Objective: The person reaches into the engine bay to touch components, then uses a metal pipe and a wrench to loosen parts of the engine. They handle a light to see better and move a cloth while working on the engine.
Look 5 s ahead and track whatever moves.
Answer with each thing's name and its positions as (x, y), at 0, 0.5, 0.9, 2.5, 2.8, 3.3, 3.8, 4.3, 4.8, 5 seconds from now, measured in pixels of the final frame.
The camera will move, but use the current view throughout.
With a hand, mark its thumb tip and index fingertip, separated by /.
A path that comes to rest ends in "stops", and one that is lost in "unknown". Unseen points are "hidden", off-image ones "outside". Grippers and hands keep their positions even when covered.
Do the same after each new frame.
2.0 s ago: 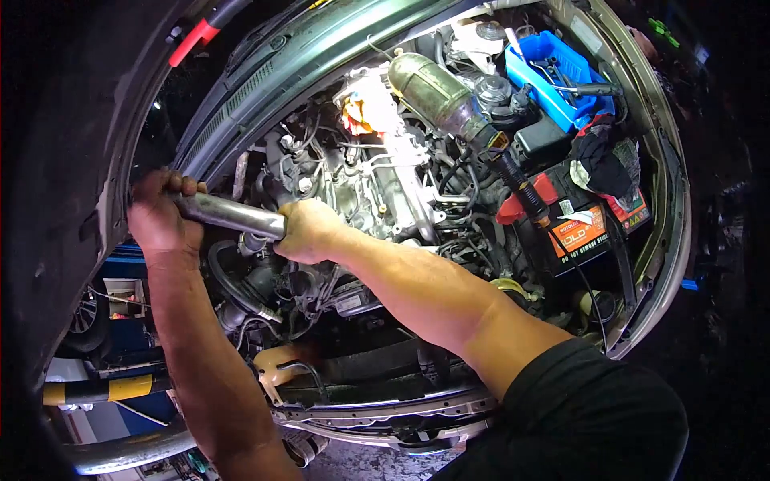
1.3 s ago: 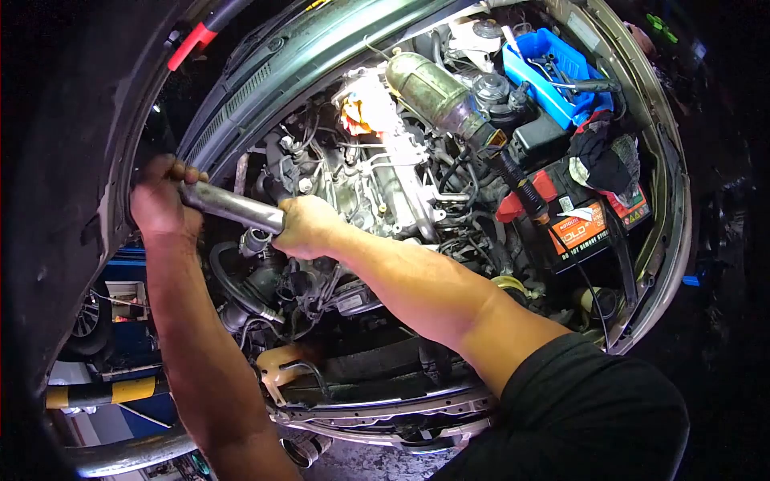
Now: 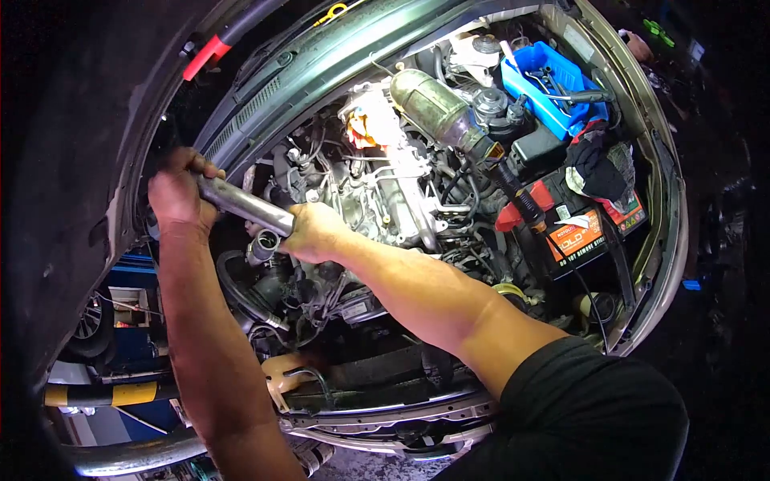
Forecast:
steel pipe: (239, 202) (234, 215) (220, 237) (256, 185) (209, 181) (224, 259) (237, 267) (239, 241) (245, 244) (239, 213)
metal socket wrench: hidden hidden (305, 243) (317, 196) (296, 187) hidden hidden hidden hidden (300, 212)
left hand: (192, 149)/(189, 157) (184, 170)/(182, 175) (145, 207)/(134, 200) (215, 148)/(212, 146) (135, 146)/(136, 144) (145, 283)/(151, 275) (164, 299)/(166, 293) (160, 255)/(165, 255) (169, 254)/(170, 252) (168, 198)/(170, 202)
right hand: (289, 245)/(293, 231) (295, 251)/(298, 230) (332, 247)/(315, 240) (335, 202)/(320, 200) (314, 189)/(313, 190) (287, 233)/(292, 232) (291, 230)/(298, 228) (300, 222)/(303, 218) (311, 222)/(306, 217) (315, 217)/(306, 208)

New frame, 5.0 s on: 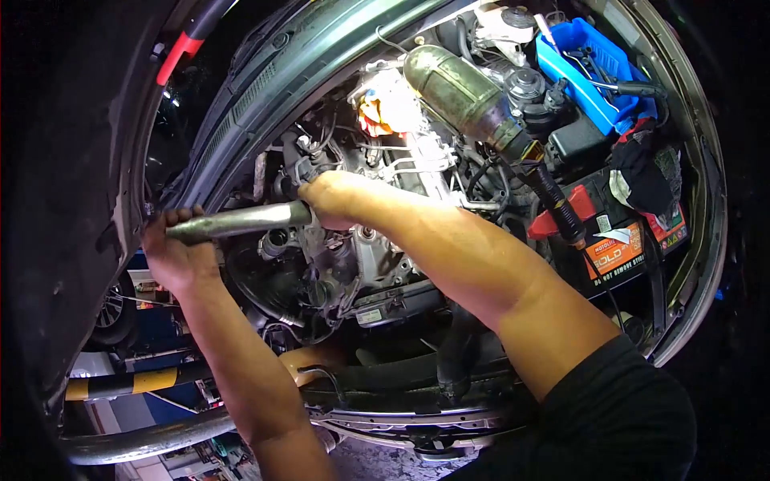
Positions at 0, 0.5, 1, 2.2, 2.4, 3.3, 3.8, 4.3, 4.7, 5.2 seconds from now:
steel pipe: (237, 221) (232, 222) (237, 219) (231, 205) (229, 203) (226, 192) (226, 185) (227, 182) (225, 176) (227, 172)
left hand: (158, 216)/(160, 220) (160, 212)/(165, 213) (165, 209)/(165, 216) (166, 186)/(165, 193) (167, 182)/(166, 188) (169, 162)/(166, 168) (169, 155)/(166, 160) (169, 149)/(166, 155) (171, 141)/(168, 146) (172, 135)/(170, 141)
right hand: (325, 217)/(314, 206) (284, 237)/(299, 214) (294, 232)/(297, 212) (283, 225)/(292, 208) (281, 226)/(291, 206) (282, 217)/(291, 199) (282, 214)/(291, 198) (281, 211)/(290, 195) stops

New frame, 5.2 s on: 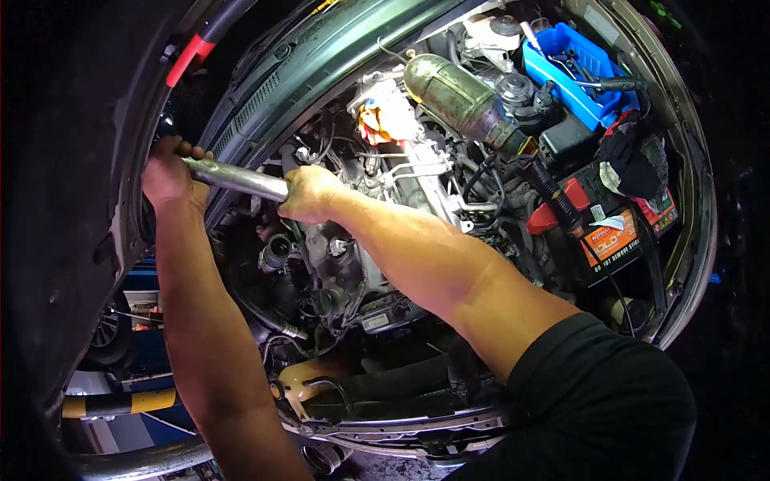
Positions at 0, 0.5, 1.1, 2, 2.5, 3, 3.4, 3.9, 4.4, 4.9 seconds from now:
steel pipe: (232, 177) (232, 177) (233, 175) (232, 174) (222, 204) (201, 339) (227, 362) (239, 363) (223, 322) (221, 326)
metal socket wrench: hidden hidden hidden hidden (302, 203) (311, 112) (338, 122) (313, 160) (294, 154) (302, 145)
left hand: (179, 138)/(177, 143) (178, 134)/(177, 139) (179, 132)/(178, 137) (180, 131)/(180, 135) (147, 183)/(147, 182) (121, 396)/(112, 383) (193, 399)/(175, 385) (209, 401)/(187, 388) (168, 364)/(157, 356) (177, 363)/(159, 350)
right hand: (286, 212)/(294, 198) (285, 210)/(294, 197) (285, 209)/(293, 194) (284, 209)/(293, 195) (322, 207)/(307, 196) (306, 137)/(313, 139) (330, 133)/(335, 128) (316, 163)/(322, 154) (301, 158)/(311, 154) (308, 148)/(312, 145)

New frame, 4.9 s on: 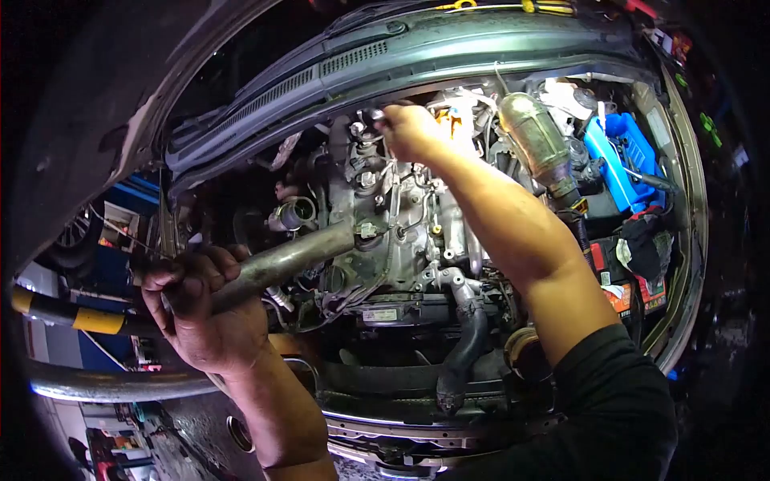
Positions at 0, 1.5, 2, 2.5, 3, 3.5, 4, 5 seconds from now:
steel pipe: (271, 266) (291, 288) (305, 285) (308, 285) (308, 291) (316, 282) (318, 283) (343, 214)
metal socket wrench: (377, 120) hidden hidden hidden hidden (371, 156) (372, 164) (373, 180)
left hand: (191, 294)/(170, 269) (213, 330)/(191, 309) (206, 320)/(194, 313) (215, 322)/(204, 311) (219, 319)/(210, 308) (220, 318)/(211, 308) (227, 315)/(215, 302) (292, 234)/(274, 232)
right hand: (382, 125)/(384, 123) (366, 203)/(362, 192) (346, 178)/(348, 174) (346, 177)/(347, 173) (367, 185)/(364, 175) (380, 188)/(374, 178) (378, 188)/(385, 185) (388, 188)/(378, 174)

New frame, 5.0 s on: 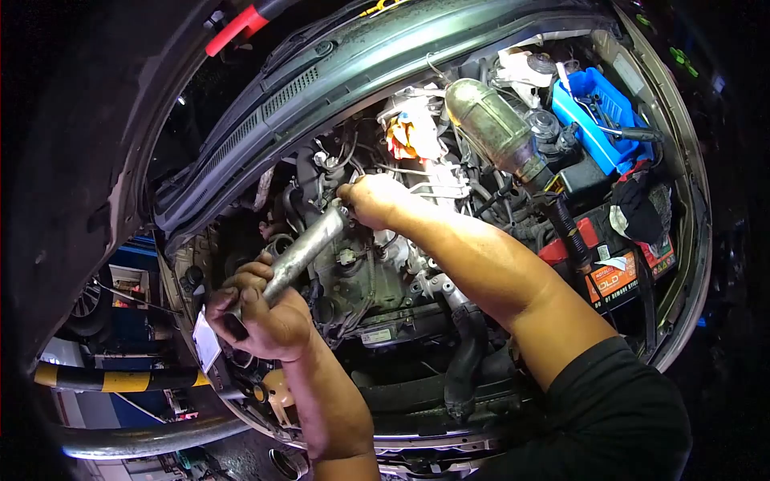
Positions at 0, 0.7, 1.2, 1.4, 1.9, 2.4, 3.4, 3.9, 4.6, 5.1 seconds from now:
steel pipe: (292, 262) (302, 237) (300, 241) (303, 235) (293, 235) (290, 232) (278, 214) (275, 208) (271, 198) (270, 193)
left hand: (250, 291)/(233, 293) (276, 239)/(263, 239) (264, 247)/(262, 240) (266, 244)/(277, 243) (265, 231)/(256, 230) (259, 223)/(253, 224) (240, 199)/(242, 205) (237, 193)/(238, 198) (233, 182)/(231, 186) (231, 174)/(229, 179)
right hand: (357, 211)/(345, 198) (331, 245)/(314, 200) (301, 245)/(302, 234) (299, 238)/(299, 223) (298, 240)/(297, 226) (296, 240)/(296, 223) (286, 232)/(283, 207) (278, 221)/(280, 203) (277, 215)/(274, 197) (275, 207)/(271, 193)

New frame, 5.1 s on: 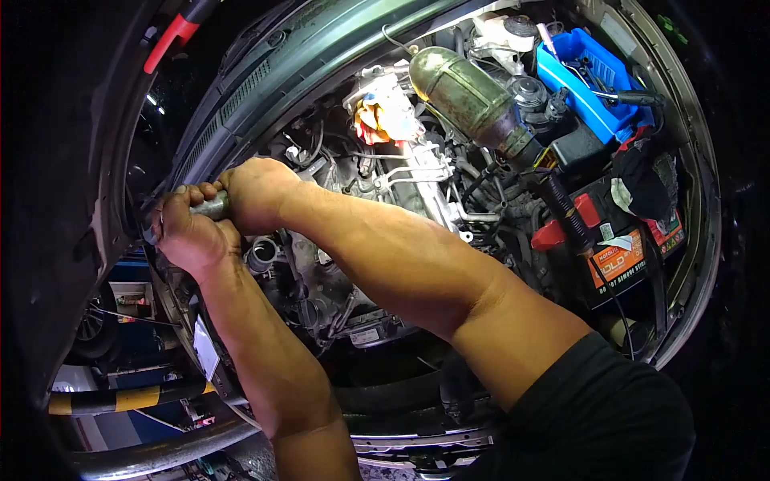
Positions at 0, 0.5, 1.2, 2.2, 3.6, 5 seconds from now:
steel pipe: (230, 202) (226, 197) (223, 191) (219, 183) (238, 191) (250, 195)
left hand: (185, 190)/(183, 196) (183, 184)/(180, 187) (179, 176)/(178, 179) (178, 165)/(177, 169) (175, 182)/(172, 187) (198, 193)/(196, 198)
right hand: (237, 216)/(234, 200) (235, 212)/(232, 198) (233, 209)/(231, 189) (229, 201)/(229, 183) (241, 212)/(251, 182) (261, 205)/(257, 193)

